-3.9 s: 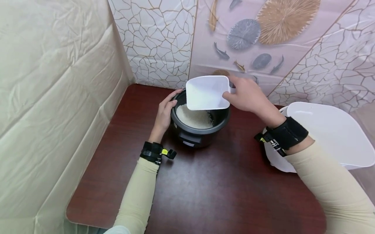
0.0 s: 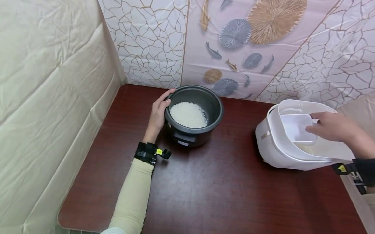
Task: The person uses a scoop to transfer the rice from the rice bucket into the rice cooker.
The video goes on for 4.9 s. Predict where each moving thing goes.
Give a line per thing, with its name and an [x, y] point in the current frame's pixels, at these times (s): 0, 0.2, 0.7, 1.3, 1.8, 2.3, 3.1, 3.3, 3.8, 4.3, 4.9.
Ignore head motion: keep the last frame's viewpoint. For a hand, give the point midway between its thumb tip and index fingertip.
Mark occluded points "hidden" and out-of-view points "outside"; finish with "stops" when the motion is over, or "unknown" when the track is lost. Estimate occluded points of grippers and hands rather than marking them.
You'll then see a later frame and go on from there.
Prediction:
white plastic rice scoop: [299, 129] [299, 129] [293, 129] [274, 129] [258, 129] [259, 127] [269, 131] [266, 132] [261, 133] [259, 134] [258, 133]
white plastic rice bucket: [301, 136] [301, 136] [296, 136] [279, 134] [264, 134] stops
right hand: [313, 123] [311, 123] [305, 123] [285, 124] [271, 123] [276, 119] [285, 125] [282, 127] [274, 128] [270, 127] [270, 126]

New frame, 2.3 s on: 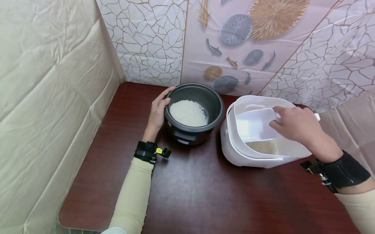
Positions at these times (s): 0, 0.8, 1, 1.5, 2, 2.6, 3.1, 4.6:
white plastic rice scoop: [260, 125] [270, 129] [267, 131] [262, 132] [260, 132] [259, 132] [258, 131] [258, 135]
right hand: [277, 118] [287, 123] [284, 125] [275, 126] [271, 125] [271, 124] [268, 121] [259, 124]

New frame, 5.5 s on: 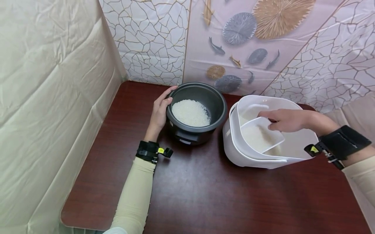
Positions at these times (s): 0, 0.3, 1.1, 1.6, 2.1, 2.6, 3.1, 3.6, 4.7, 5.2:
white plastic rice scoop: [263, 135] [265, 133] [271, 125] [280, 118] [282, 120] [279, 115] [267, 99] [238, 88] [220, 92] [218, 93]
right hand: [265, 125] [266, 121] [273, 110] [283, 108] [287, 107] [286, 104] [274, 92] [250, 81] [235, 82] [232, 79]

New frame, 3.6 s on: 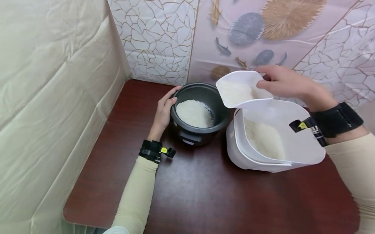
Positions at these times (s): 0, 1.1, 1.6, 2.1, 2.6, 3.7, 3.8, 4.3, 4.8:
white plastic rice scoop: [244, 89] [225, 93] [224, 94] [223, 95] [222, 96] [220, 98] [220, 98] [220, 97] [218, 94]
right hand: [257, 83] [241, 83] [238, 80] [237, 78] [240, 84] [240, 84] [239, 83] [232, 77] [230, 74]

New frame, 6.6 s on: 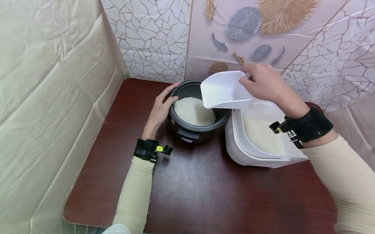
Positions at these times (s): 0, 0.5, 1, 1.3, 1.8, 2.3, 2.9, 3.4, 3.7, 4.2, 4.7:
white plastic rice scoop: [227, 90] [245, 91] [264, 97] [271, 104] [272, 108] [267, 111] [265, 116] [266, 120] [261, 116] [260, 117] [258, 119]
right hand: [250, 79] [266, 83] [282, 91] [290, 97] [289, 99] [286, 103] [283, 113] [283, 120] [275, 118] [275, 116] [271, 117]

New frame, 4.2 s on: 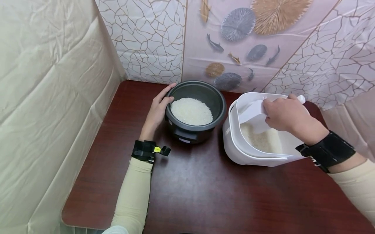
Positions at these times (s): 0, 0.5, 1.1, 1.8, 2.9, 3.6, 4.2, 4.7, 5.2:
white plastic rice scoop: [256, 116] [255, 118] [255, 125] [258, 132] [259, 133] [260, 132] [262, 129] [264, 126] [268, 122]
right hand: [271, 115] [267, 116] [264, 119] [264, 124] [267, 124] [270, 125] [273, 121] [277, 118] [281, 115]

